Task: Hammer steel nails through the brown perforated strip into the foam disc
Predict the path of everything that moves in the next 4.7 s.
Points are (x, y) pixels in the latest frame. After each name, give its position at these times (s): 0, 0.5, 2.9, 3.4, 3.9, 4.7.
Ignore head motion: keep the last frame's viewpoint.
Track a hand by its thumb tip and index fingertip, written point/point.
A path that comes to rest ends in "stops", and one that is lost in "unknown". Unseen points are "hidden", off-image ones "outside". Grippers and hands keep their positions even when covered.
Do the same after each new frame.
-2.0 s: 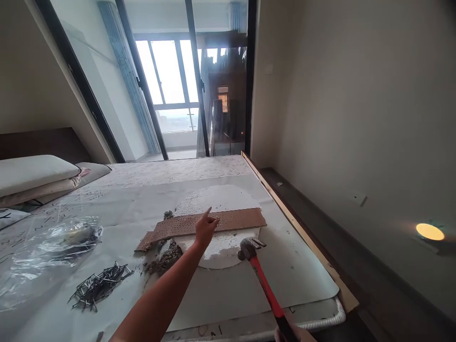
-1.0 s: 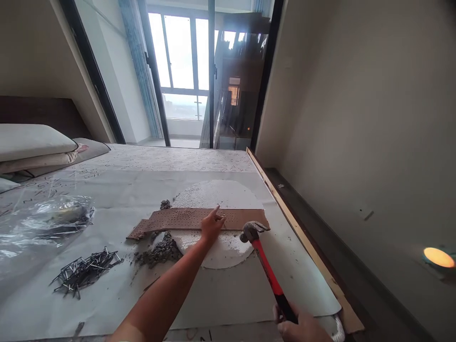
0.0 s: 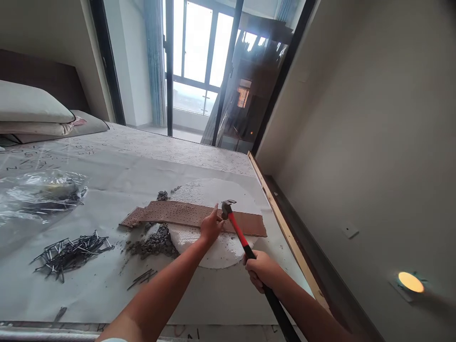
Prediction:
red and black claw hammer: (244, 243) (250, 231) hidden hidden (274, 291) (259, 228)

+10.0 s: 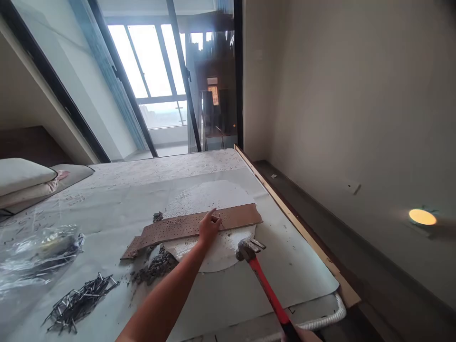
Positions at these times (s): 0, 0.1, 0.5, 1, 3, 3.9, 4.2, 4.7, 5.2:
red and black claw hammer: hidden hidden (251, 229) (237, 236) hidden hidden hidden hidden (271, 260)
steel nail: hidden hidden hidden hidden hidden (183, 255) (216, 219) (223, 218) (223, 221)
left hand: (220, 219)/(216, 208) (220, 220)/(217, 208) (220, 223)/(217, 209) (220, 225)/(210, 206) (140, 312)/(148, 290) (182, 253)/(181, 235) (216, 220)/(214, 206) (222, 218)/(220, 205) (222, 221)/(220, 206)

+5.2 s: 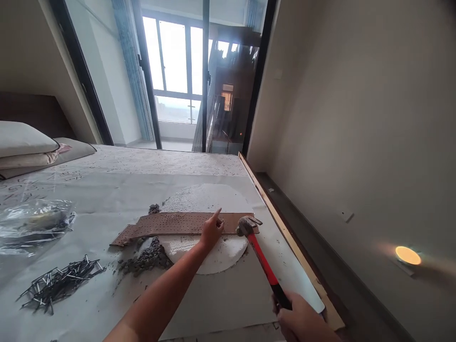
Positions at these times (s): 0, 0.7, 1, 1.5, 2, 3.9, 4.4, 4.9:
red and black claw hammer: (267, 270) (248, 233) (245, 234) (240, 245) (246, 233) hidden hidden (274, 284)
steel nail: hidden hidden hidden hidden hidden (196, 242) (225, 219) (227, 220)
left hand: (221, 223)/(221, 209) (221, 226)/(219, 207) (221, 225)/(216, 205) (221, 227)/(216, 206) (218, 226)/(209, 204) (195, 240)/(194, 221) (225, 218)/(223, 207) (226, 220)/(225, 207)
right hand: (277, 316)/(274, 312) (253, 265)/(251, 258) (251, 265)/(250, 259) (252, 273)/(250, 265) (251, 267)/(250, 261) unknown

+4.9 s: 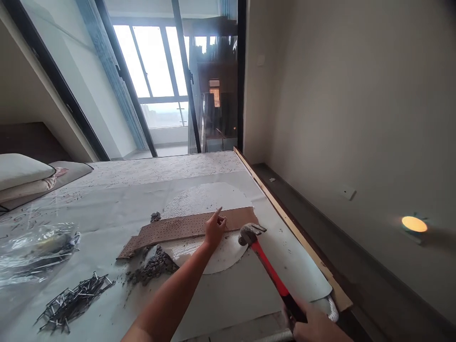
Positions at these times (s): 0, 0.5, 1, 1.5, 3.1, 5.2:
red and black claw hammer: (274, 277) (244, 233) (246, 230) (241, 238) hidden hidden
left hand: (224, 220)/(221, 207) (223, 222)/(214, 205) (223, 223)/(212, 205) (222, 224)/(213, 205) (147, 317)/(157, 295) (228, 215)/(223, 209)
right hand: (293, 322)/(288, 316) (259, 261)/(254, 254) (254, 261)/(251, 255) (251, 264)/(248, 258) unknown

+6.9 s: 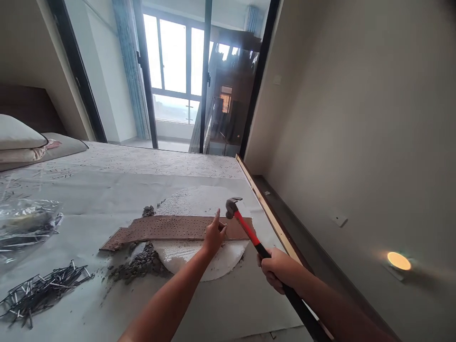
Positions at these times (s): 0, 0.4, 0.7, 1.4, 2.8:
red and black claw hammer: (254, 240) (252, 235) (250, 236) (251, 241) (232, 260)
left hand: (224, 226)/(219, 207) (224, 226)/(219, 207) (224, 227)/(221, 208) (215, 223)/(213, 207) (196, 258)/(200, 237)
right hand: (264, 273)/(262, 265) (262, 273)/(259, 265) (261, 273)/(258, 266) (259, 273)/(257, 266) (231, 283)/(236, 276)

